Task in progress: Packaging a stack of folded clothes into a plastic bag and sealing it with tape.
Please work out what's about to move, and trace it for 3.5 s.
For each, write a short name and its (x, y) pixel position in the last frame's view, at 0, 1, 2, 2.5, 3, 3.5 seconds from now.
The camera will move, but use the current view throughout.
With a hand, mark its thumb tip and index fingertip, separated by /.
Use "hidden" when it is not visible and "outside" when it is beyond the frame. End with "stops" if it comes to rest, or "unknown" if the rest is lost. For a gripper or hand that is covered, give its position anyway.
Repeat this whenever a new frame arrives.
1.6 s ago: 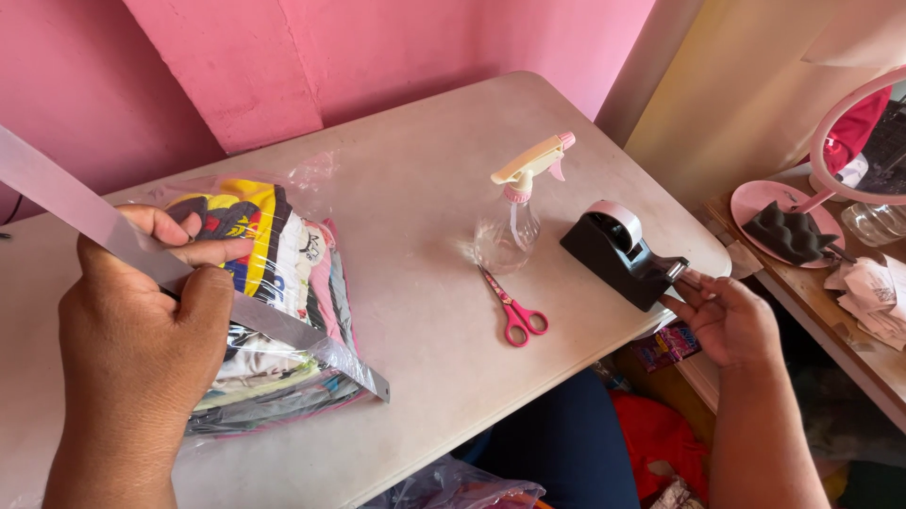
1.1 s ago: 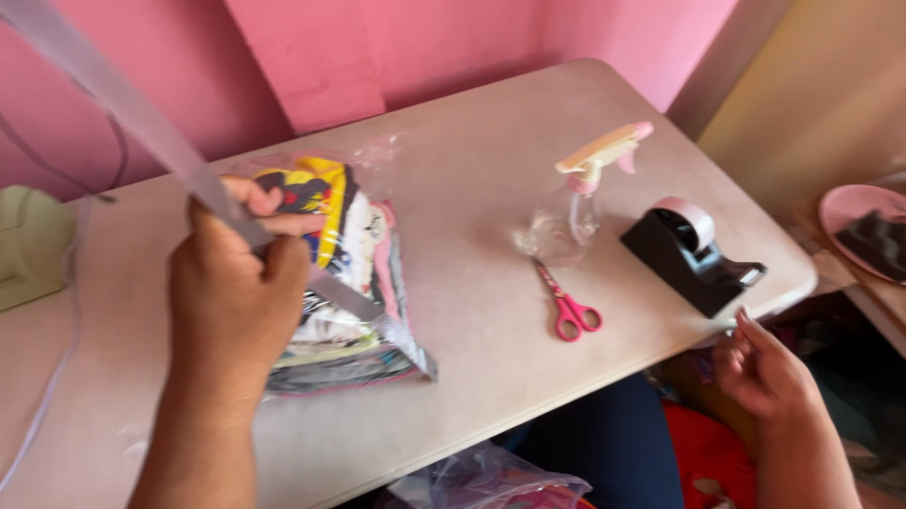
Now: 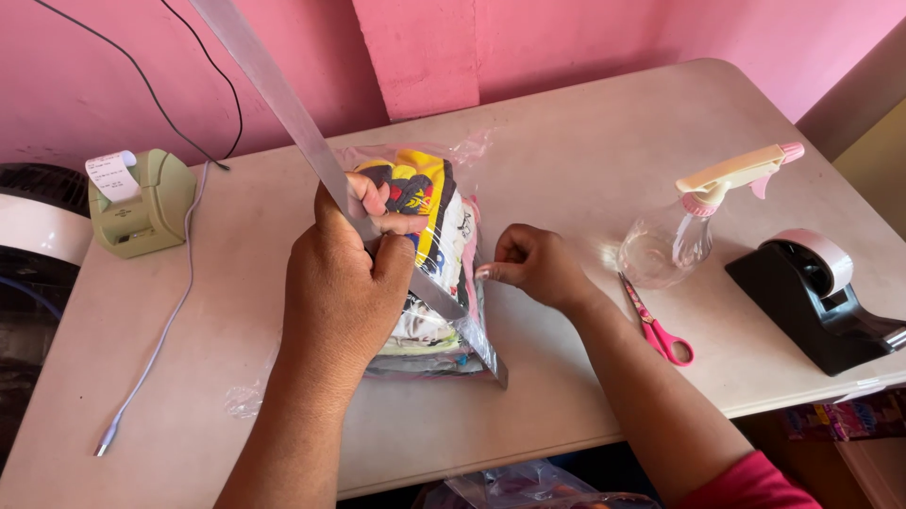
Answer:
long metal ruler: (347, 198) (355, 224) (364, 231) (347, 205) (339, 203) (336, 201)
left hand: (396, 225)/(370, 195) (383, 225)/(360, 199) (378, 215)/(355, 193) (388, 216)/(364, 198) (385, 222)/(362, 196) (381, 226)/(360, 197)
right hand: (479, 274)/(508, 270) (857, 296)/(882, 296) (893, 342)/(883, 356) (666, 406)/(681, 412) (482, 351)/(505, 333) (483, 300)/(513, 290)

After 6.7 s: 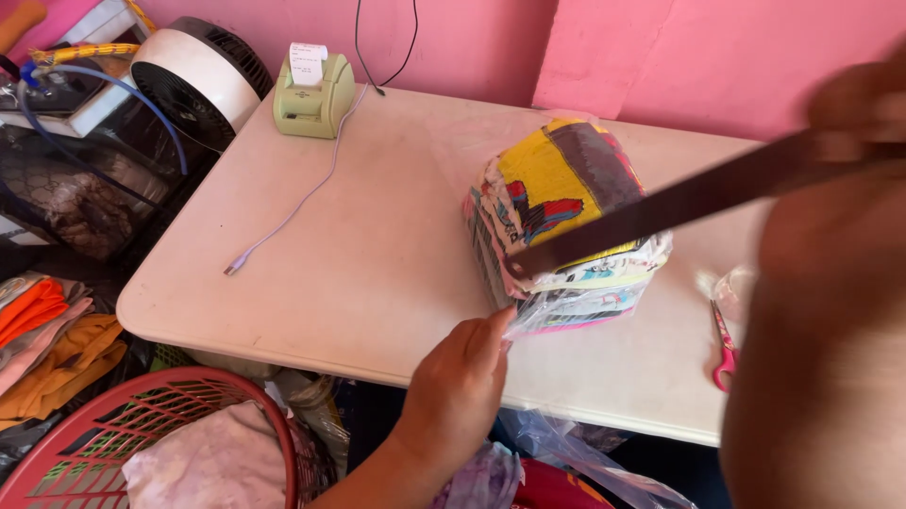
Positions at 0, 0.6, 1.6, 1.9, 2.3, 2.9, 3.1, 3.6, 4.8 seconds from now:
long metal ruler: (708, 191) (563, 179) (596, 167) (596, 160) (588, 166) (614, 164) (618, 165) (672, 179) (586, 180)
clear plastic bag of folded clothes: (566, 226) (569, 228) (563, 218) (564, 218) (566, 220) (573, 223) (578, 224) (573, 222) (585, 221)
left hand: (505, 353)/(506, 312) (468, 328)/(467, 317) (520, 332)/(515, 309) (517, 318)/(514, 302) (536, 324)/(504, 285) (532, 316)/(509, 288) (539, 318)/(518, 297) (555, 321)/(535, 287) (516, 329)/(499, 308)
right hand: outside (561, 202)/(537, 198) (586, 202)/(566, 199) (568, 189)/(576, 178) (620, 176)/(572, 150) (637, 167)/(600, 148) (649, 163)/(606, 143) (728, 168)/(667, 171) (649, 147)/(547, 203)

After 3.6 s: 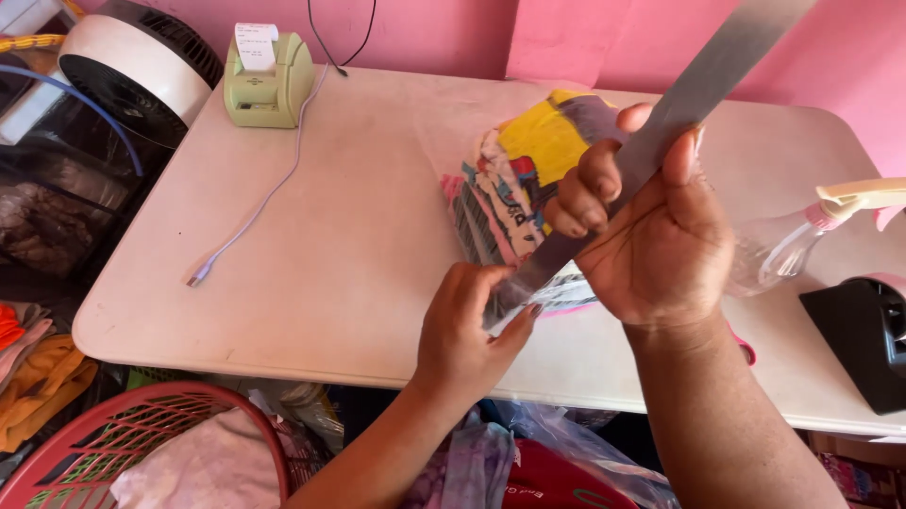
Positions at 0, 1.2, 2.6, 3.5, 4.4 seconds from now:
long metal ruler: (644, 153) (548, 160) (553, 161) (584, 163) (749, 169)
clear plastic bag of folded clothes: (545, 202) (559, 200) (545, 204) (543, 208) (624, 206)
left hand: (530, 308)/(508, 274) (492, 318)/(474, 297) (488, 305)/(488, 279) (485, 298)/(488, 290) (669, 246)/(667, 210)
right hand: (704, 137)/(638, 144) (616, 119)/(507, 188) (574, 124)/(563, 138) (558, 191)/(587, 140) (733, 171)/(739, 170)

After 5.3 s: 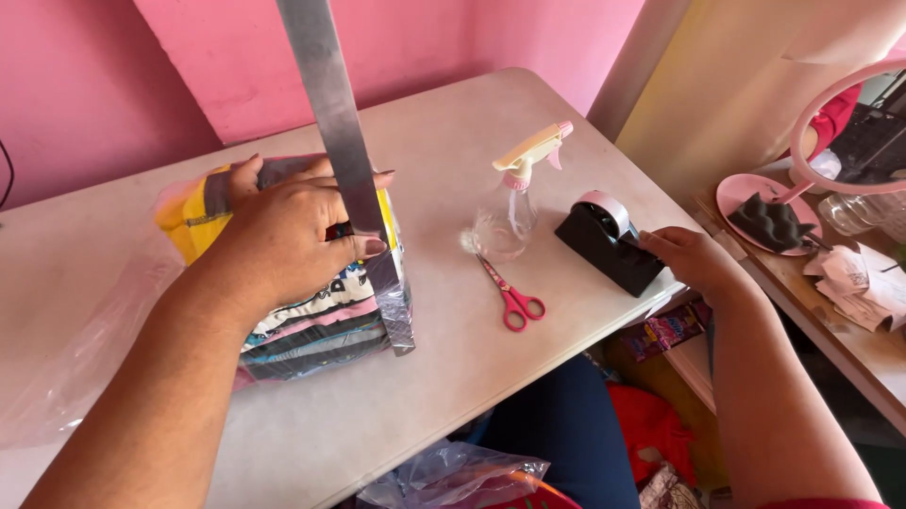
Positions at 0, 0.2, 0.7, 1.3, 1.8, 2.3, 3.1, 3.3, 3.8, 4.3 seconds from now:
long metal ruler: (357, 177) (352, 174) (360, 180) (378, 180) (374, 177) (364, 179) (366, 184) (363, 187) (365, 191) (375, 196)
left hand: (381, 250)/(384, 233) (380, 252)/(386, 228) (379, 240)/(381, 230) (384, 242)/(353, 239) (374, 236)/(358, 226) (382, 247)/(382, 233) (386, 252)/(387, 239) (384, 253)/(388, 240) (380, 251)/(387, 237) (380, 244)/(381, 235)
right hand: (647, 235)/(643, 241) (648, 237)/(646, 245) (691, 259)/(686, 268) (499, 313)/(515, 325) (371, 277)/(426, 285) (413, 245)/(440, 263) (642, 232)/(642, 247) (658, 230)/(659, 246) (684, 258)/(683, 267) (596, 317)/(599, 331)

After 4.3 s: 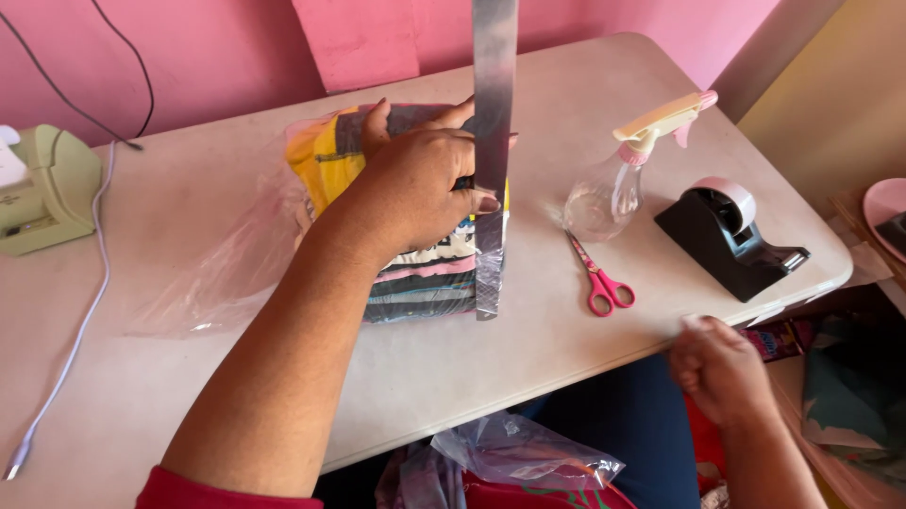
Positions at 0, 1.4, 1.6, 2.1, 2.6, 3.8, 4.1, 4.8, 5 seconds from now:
long metal ruler: (491, 160) (482, 151) (488, 150) (486, 152) (487, 155) (490, 153) (491, 151) (476, 146) (494, 139)
left hand: (489, 210)/(489, 201) (480, 223)/(508, 176) (482, 221)/(490, 200) (489, 225)/(507, 192) (489, 223)/(513, 177) (489, 215)/(476, 200) (489, 216)/(468, 203) (494, 202)/(453, 204) (383, 81)/(445, 66)
right hand: (687, 323)/(688, 338) (512, 249)/(517, 260) (710, 213)/(701, 219) (756, 239)/(752, 253) (818, 274)/(802, 272) (459, 274)/(490, 279) (481, 274)/(527, 279) (523, 207)/(526, 208) (495, 176)/(514, 180)

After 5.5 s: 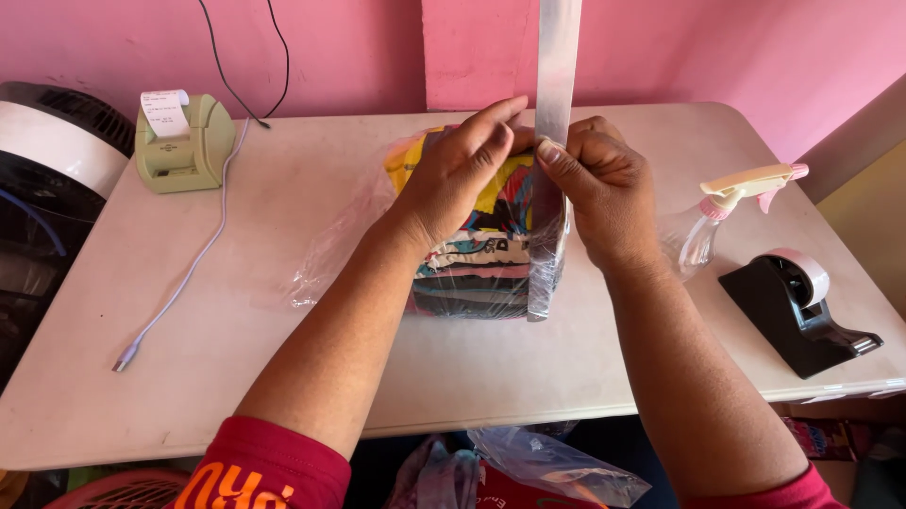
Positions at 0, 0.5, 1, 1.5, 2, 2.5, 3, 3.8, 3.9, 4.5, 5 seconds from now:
long metal ruler: (549, 160) (565, 170) (564, 176) (564, 179) (545, 185) (494, 188) (499, 186) (503, 187) (552, 166) (680, 198) (600, 248)
clear plastic bag of folded clothes: (474, 223) (465, 218) (467, 222) (467, 223) (457, 224) (446, 223) (441, 226) (449, 221) (458, 217) (472, 215) (480, 231)
left hand: (508, 128)/(523, 99) (526, 354)/(530, 353) (526, 339)/(535, 331) (521, 336)/(508, 320) (466, 326)/(479, 321) (463, 364)/(458, 351) (475, 353)/(474, 340) (469, 339)/(467, 342) (470, 341)/(467, 342) (347, 254)/(359, 261) (379, 209)/(407, 206)
right hand: (547, 151)/(556, 174) (561, 168)/(568, 190) (557, 176)/(569, 199) (554, 176)/(571, 202) (533, 177)/(555, 206) (481, 176)/(509, 213) (489, 175)/(518, 213) (507, 136)/(534, 182) (561, 98)/(584, 136) (657, 208)/(667, 190) (586, 316)/(576, 300)

